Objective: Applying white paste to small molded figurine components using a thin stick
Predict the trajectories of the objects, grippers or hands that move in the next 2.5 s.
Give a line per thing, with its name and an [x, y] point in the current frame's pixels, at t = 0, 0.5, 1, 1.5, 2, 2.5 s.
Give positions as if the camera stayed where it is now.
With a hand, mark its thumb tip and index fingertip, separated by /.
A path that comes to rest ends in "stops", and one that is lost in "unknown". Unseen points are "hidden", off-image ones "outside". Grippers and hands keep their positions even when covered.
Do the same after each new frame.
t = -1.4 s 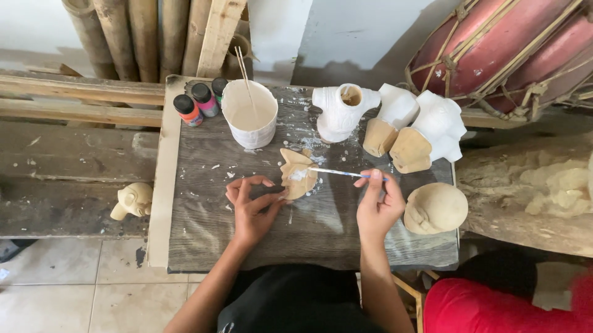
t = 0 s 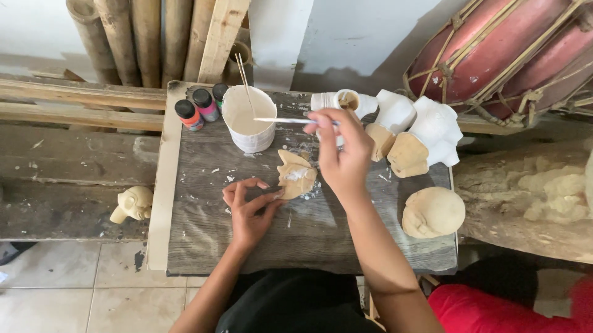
thin white and blue stick: [296, 121] [295, 119] [293, 117] [341, 165] [332, 176] [346, 173]
right hand: [324, 116]/[310, 116] [244, 117]/[244, 118] [314, 106]/[304, 111] [379, 159]/[363, 163] [362, 170]/[347, 176] [377, 172]/[362, 174]

